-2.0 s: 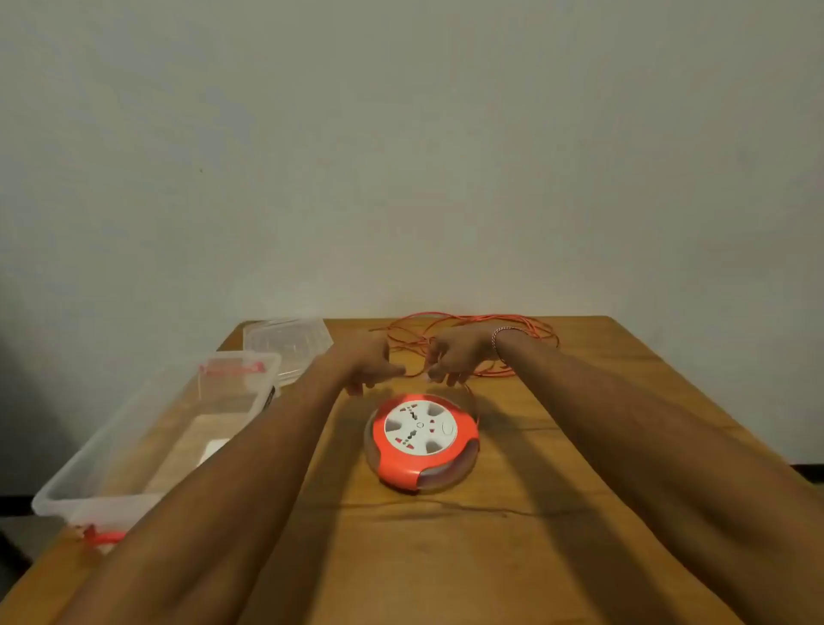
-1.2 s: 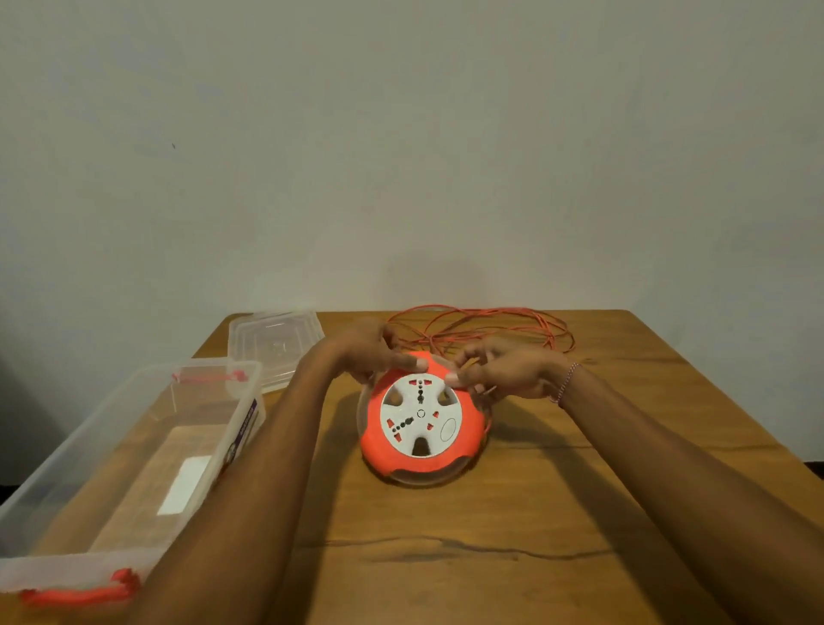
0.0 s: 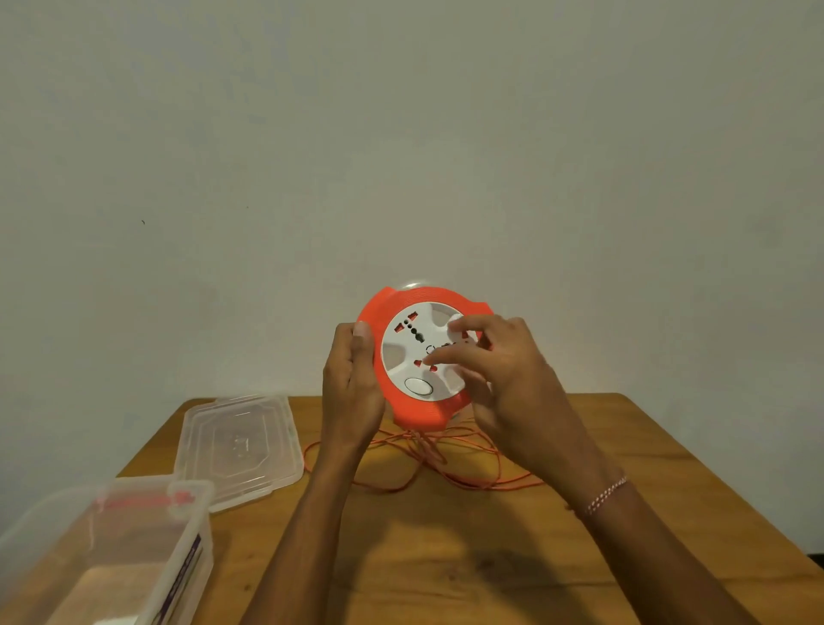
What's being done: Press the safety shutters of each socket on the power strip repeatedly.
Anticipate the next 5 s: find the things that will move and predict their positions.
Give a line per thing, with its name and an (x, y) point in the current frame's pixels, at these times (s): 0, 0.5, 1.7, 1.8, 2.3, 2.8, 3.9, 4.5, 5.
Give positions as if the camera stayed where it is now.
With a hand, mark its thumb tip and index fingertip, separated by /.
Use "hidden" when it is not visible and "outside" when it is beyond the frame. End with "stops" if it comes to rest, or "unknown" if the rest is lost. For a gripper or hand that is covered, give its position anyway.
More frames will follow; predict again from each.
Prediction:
round orange and white power strip reel with cord: (429, 353) (426, 364) (436, 369) (434, 369) (439, 370) (426, 350) (439, 370) (448, 376) (437, 373)
left hand: (362, 323)/(379, 325) (364, 332)/(380, 334) (375, 340)/(386, 341) (375, 339)/(388, 341) (385, 341)/(394, 341) (362, 329)/(379, 333) (389, 332)/(395, 331) (401, 337)/(408, 338) (388, 336)/(398, 333)
right hand: (456, 385)/(434, 347) (408, 378)/(420, 324) (441, 373)/(440, 339) (447, 407)/(430, 369) (439, 403)/(427, 348) (446, 353)/(479, 310) (452, 425)/(420, 390) (420, 380)/(447, 332) (443, 421)/(419, 379)

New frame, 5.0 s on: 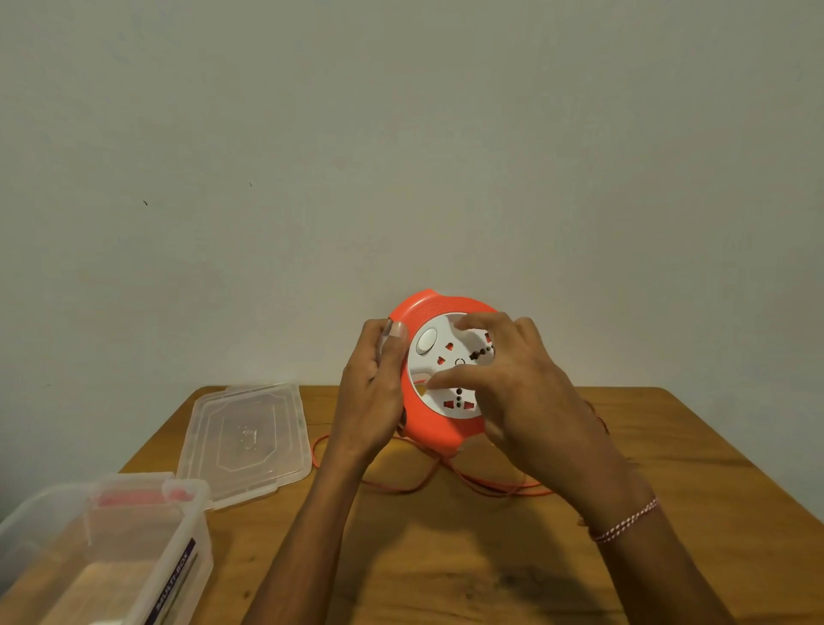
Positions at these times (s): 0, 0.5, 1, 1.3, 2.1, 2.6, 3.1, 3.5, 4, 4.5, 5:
round orange and white power strip reel with cord: (455, 367) (460, 370) (450, 358) (454, 359) (462, 363) (460, 351) (448, 340) (451, 338) (450, 342) (448, 351) (434, 363)
left hand: (397, 325)/(410, 321) (409, 324)/(419, 322) (393, 321)/(403, 313) (397, 321)/(406, 311) (406, 327)/(411, 317) (397, 322)/(404, 311) (381, 310)/(388, 295) (384, 314)/(387, 292) (386, 316)/(389, 298) (388, 324)/(393, 313) (375, 338)/(384, 331)
right hand: (461, 421)/(434, 374) (466, 407)/(443, 348) (457, 382)/(451, 344) (456, 433)/(431, 360) (460, 361)/(475, 328) (456, 400)/(444, 332) (461, 365)/(455, 312) (454, 388)/(435, 324) (470, 370)/(452, 321) (455, 397)/(426, 341) (421, 372)/(429, 335)

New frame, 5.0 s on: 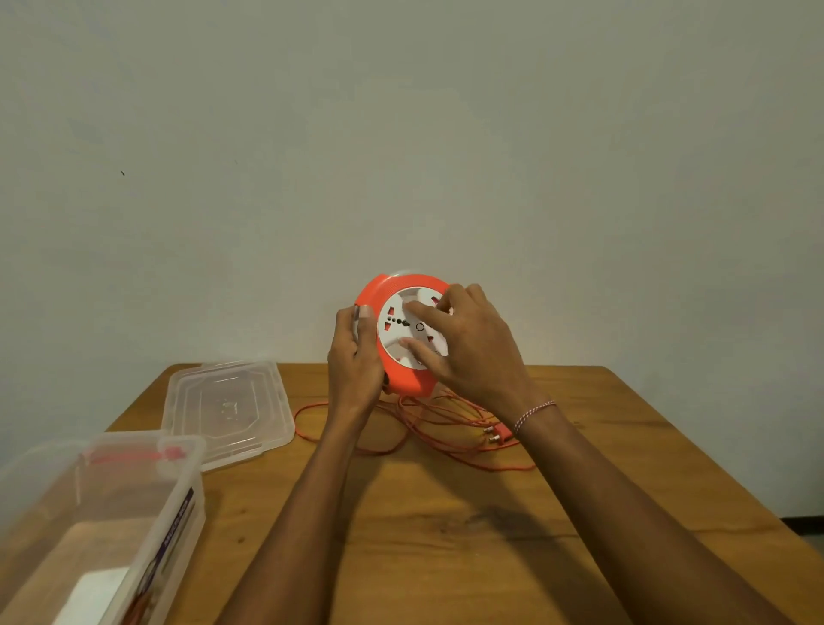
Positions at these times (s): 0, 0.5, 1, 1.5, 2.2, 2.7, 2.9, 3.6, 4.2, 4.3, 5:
round orange and white power strip reel with cord: (416, 330) (429, 286) (432, 271) (443, 273) (445, 272) (450, 272) (448, 272) stops
left hand: (364, 306)/(371, 303) (381, 255)/(384, 247) (377, 244)/(382, 237) (388, 245)/(392, 232) (391, 241)/(392, 230) (395, 243)/(395, 232) (395, 244)/(394, 233) (390, 247)/(393, 237) stops
right hand: (406, 337)/(412, 305) (430, 335)/(408, 293) (424, 285)/(440, 232) (448, 318)/(424, 273) (440, 326)/(422, 288) (431, 280)/(461, 230) (441, 278)/(458, 243) (426, 283)/(457, 232) (445, 326)/(423, 269) (432, 305)/(439, 245) (441, 330)/(422, 279)

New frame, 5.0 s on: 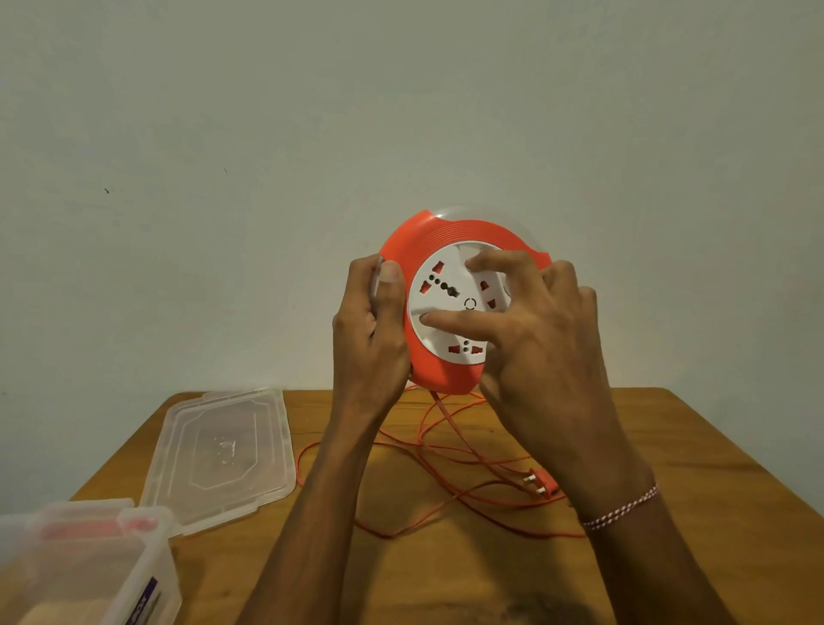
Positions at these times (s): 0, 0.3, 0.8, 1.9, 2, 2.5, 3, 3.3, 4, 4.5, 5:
left hand: (387, 266)/(397, 252) (384, 263)/(397, 251) (377, 265)/(390, 250) (386, 267)/(397, 253) (388, 266)/(396, 252) (395, 268)/(402, 254) (395, 265)/(401, 251) (394, 266)/(400, 249) (390, 267)/(397, 254) (386, 265)/(396, 254) (410, 270)/(415, 256)
right hand: (463, 372)/(436, 307) (438, 317)/(477, 247) (455, 367)/(435, 314) (461, 371)/(441, 319) (460, 378)/(438, 316) (462, 358)/(452, 279) (459, 314)/(490, 264) (461, 387)/(437, 307) (447, 318)/(483, 262) (467, 379)/(441, 307) (454, 308)/(502, 260)

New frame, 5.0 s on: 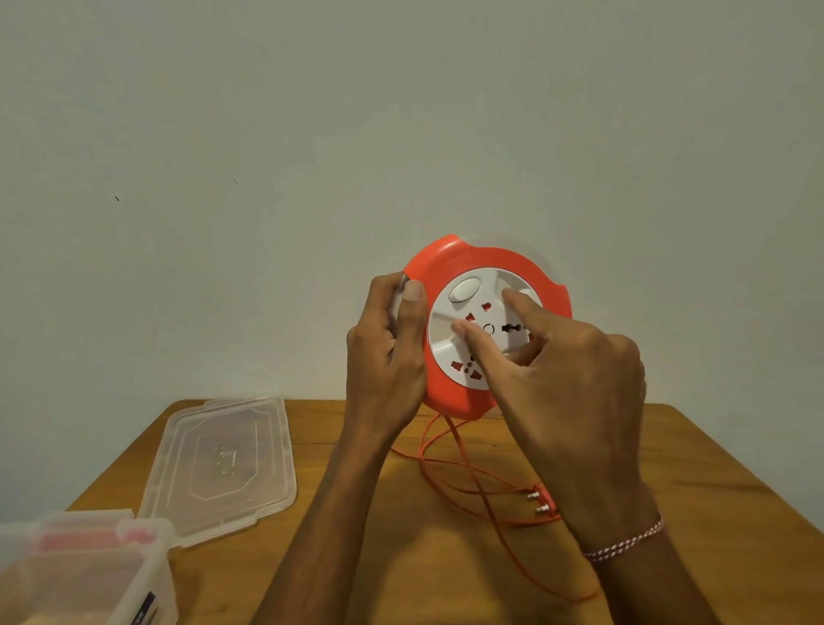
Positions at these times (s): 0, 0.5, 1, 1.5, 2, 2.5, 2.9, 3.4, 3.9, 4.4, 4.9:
left hand: (417, 285)/(422, 270) (410, 285)/(418, 270) (407, 282)/(418, 273) (403, 285)/(409, 272) (407, 284)/(412, 269) (399, 280)/(406, 272) (404, 283)/(411, 268) (412, 285)/(418, 273) (403, 284)/(409, 269) stops
right hand: (461, 324)/(510, 277) (475, 386)/(447, 315) (448, 333)/(496, 272) (480, 368)/(466, 313) (451, 358)/(477, 277) (484, 336)/(487, 296) (485, 381)/(452, 310) (457, 325)/(506, 270) (486, 389)/(443, 317) (446, 337)/(497, 263) (473, 398)/(447, 338)

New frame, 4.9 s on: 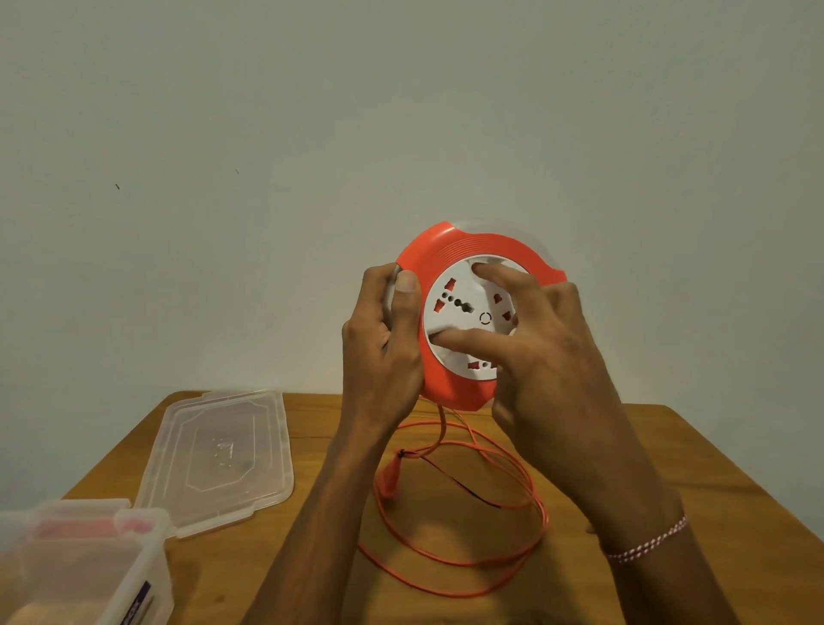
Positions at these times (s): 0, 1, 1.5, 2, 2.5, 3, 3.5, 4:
right hand: (474, 394)/(450, 334) (481, 360)/(462, 319) (470, 373)/(473, 299) (473, 323)/(507, 278) (483, 376)/(454, 305) (462, 324)/(503, 263) (481, 383)/(446, 314) (449, 332)/(502, 265)

